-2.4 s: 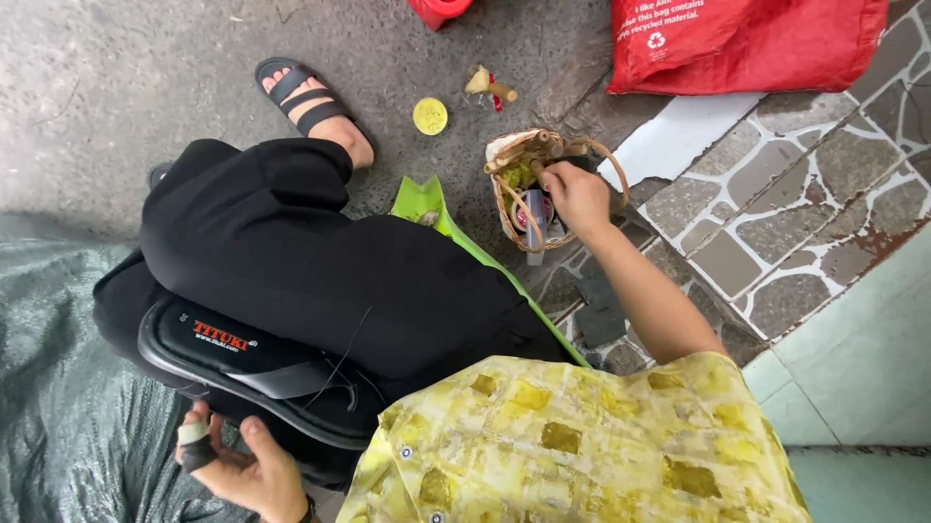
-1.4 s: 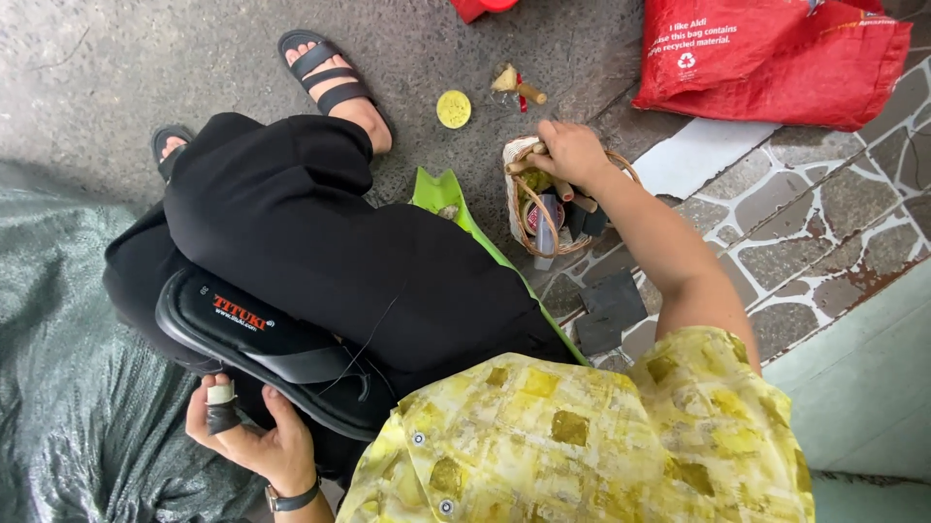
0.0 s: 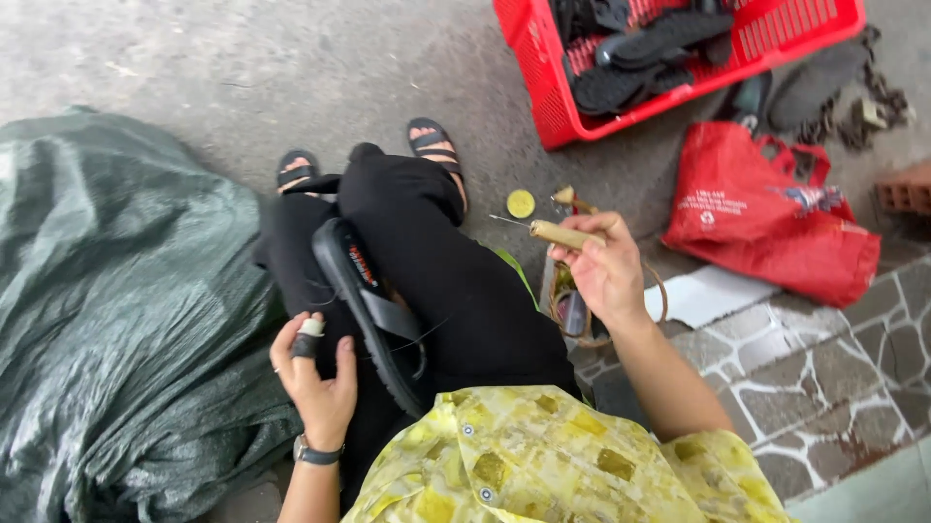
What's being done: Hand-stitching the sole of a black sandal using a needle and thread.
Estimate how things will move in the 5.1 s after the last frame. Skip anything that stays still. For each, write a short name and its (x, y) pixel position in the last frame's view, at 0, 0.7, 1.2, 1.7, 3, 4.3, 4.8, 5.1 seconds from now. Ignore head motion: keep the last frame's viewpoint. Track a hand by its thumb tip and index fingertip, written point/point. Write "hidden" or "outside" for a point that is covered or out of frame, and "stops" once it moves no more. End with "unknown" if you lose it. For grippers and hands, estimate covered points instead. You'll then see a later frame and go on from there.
wooden-handled stitching awl: (556, 232) (429, 334) (400, 342) (405, 340) (394, 340) stops
thin black thread: (425, 334) (425, 334) (425, 334) (425, 334) (425, 334) (402, 349) (368, 355) (384, 358)
left hand: (342, 339)/(316, 318) (405, 383)/(338, 331) (378, 378)/(332, 326) (378, 377)/(333, 326) (377, 377)/(332, 326) (360, 371)/(345, 337) (320, 362)/(299, 339) (370, 371)/(338, 336)
right hand: (586, 243)/(585, 232) (449, 347)/(421, 313) (400, 348)/(359, 334) (407, 351)/(366, 341) (395, 347)/(357, 340) (398, 354)/(376, 338) (406, 346)/(376, 335) (394, 345)/(365, 339)

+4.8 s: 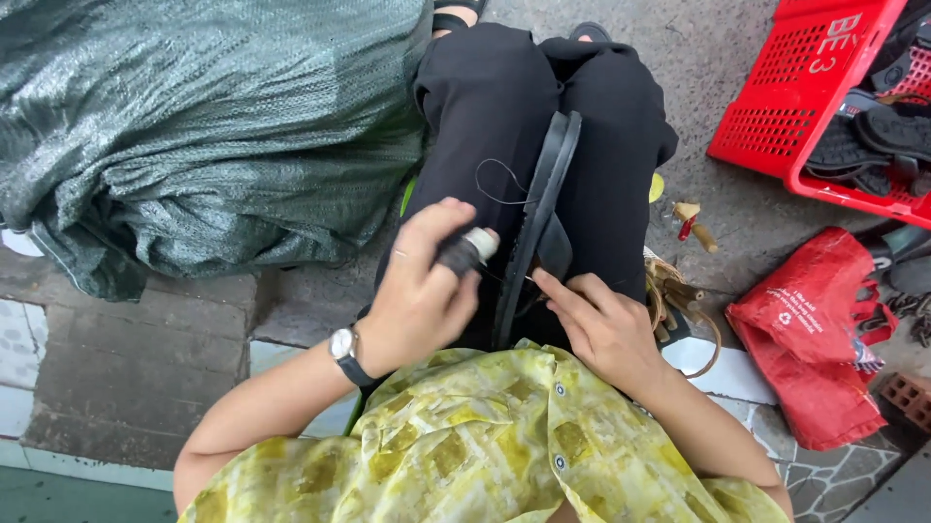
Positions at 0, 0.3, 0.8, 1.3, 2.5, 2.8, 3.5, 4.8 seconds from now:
black flip-flop sandal: (538, 230) (534, 226) (539, 224) (543, 230) (553, 216) (551, 216) (553, 214) (536, 227)
wooden-handled stitching awl: (560, 293) (558, 294) (539, 281) (549, 289) (588, 305) (585, 303) (582, 311) (570, 299)
thin black thread: (492, 273) (491, 279) (494, 273) (501, 281) (549, 292) (546, 296) (539, 307) (534, 298)
left hand: (484, 271)/(489, 238) (512, 305)/(504, 249) (505, 304)/(478, 272) (494, 296)/(494, 261) (555, 316)/(531, 310) (543, 309)/(522, 312) (518, 306)/(484, 323) (500, 309)/(485, 276)
right hand: (559, 303)/(536, 273) (551, 297)/(527, 271) (526, 288)/(525, 268) (541, 299)/(534, 274) (584, 311)/(584, 299) (583, 305)/(582, 300) (590, 312)/(590, 303) (572, 309)/(574, 296)

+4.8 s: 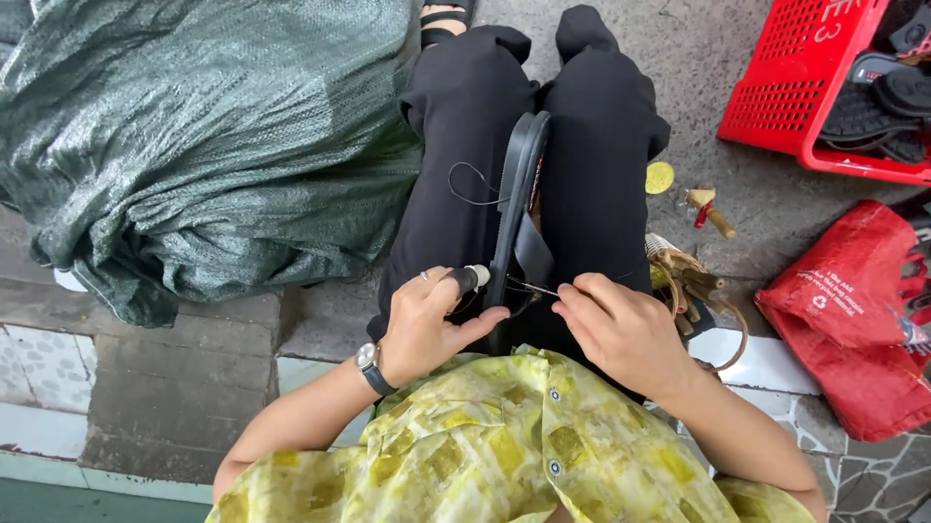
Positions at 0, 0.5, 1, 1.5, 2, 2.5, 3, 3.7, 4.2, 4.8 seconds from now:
black flip-flop sandal: (518, 225) (517, 229) (522, 230) (533, 209) (533, 211) (517, 218) (516, 212) (519, 224) (524, 210) (532, 204)
wooden-handled stitching awl: (559, 295) (565, 297) (570, 287) (574, 277) (555, 287) (549, 271) (524, 264) (541, 275) (559, 319) (572, 282)
thin black thread: (524, 296) (527, 295) (561, 283) (507, 203) (538, 287) (521, 296) (479, 254) (494, 272) (559, 278) (541, 278)
left hand: (493, 310)/(474, 278) (494, 310)/(474, 282) (462, 312)/(438, 326) (469, 114)/(513, 147) (529, 312)/(513, 206) (493, 295)/(477, 213) (501, 288)/(490, 225) (485, 287)/(480, 229) (518, 294)/(503, 308) (539, 293)/(515, 312)
right hand: (561, 304)/(561, 291) (568, 304)/(571, 293) (732, 272)/(737, 220) (573, 291)/(551, 274) (562, 303)/(551, 270) (549, 278)/(510, 255) (515, 276)/(499, 252) (544, 285)/(521, 258) (579, 324)/(556, 307) (582, 288)/(577, 277)

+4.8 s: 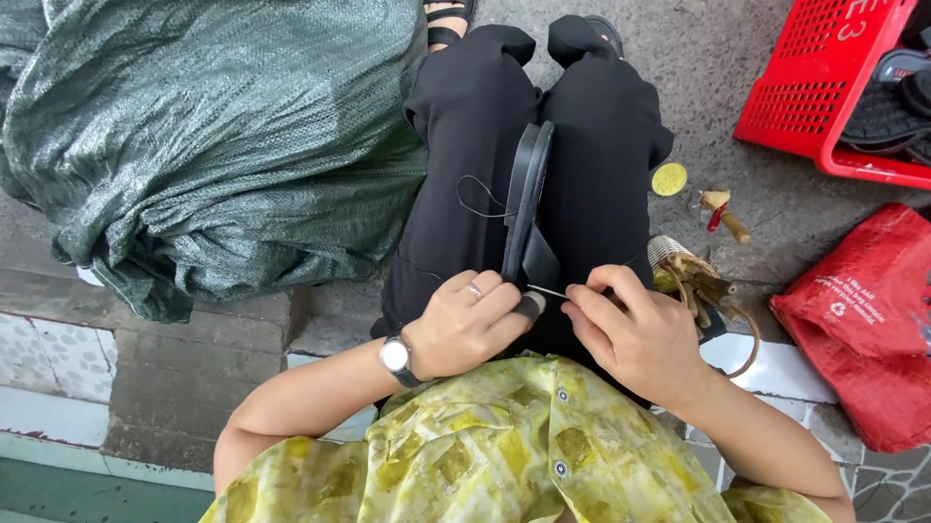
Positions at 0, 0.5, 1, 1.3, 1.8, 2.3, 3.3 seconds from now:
black flip-flop sandal: (527, 221) (523, 225) (523, 231) (522, 238) (524, 218) (515, 229) (524, 248)
wooden-handled stitching awl: (567, 298) (549, 309) (570, 311) (580, 312) (578, 296) (547, 280) (554, 285)
thin black thread: (535, 293) (523, 309) (575, 266) (522, 307) (488, 209) (441, 226) (426, 263)
left hand: (532, 310)/(509, 327) (502, 323)/(479, 335) (500, 309)/(467, 305) (491, 294)/(476, 318) (431, 98)/(479, 137) (497, 298)/(480, 263) (391, 211)/(360, 225)

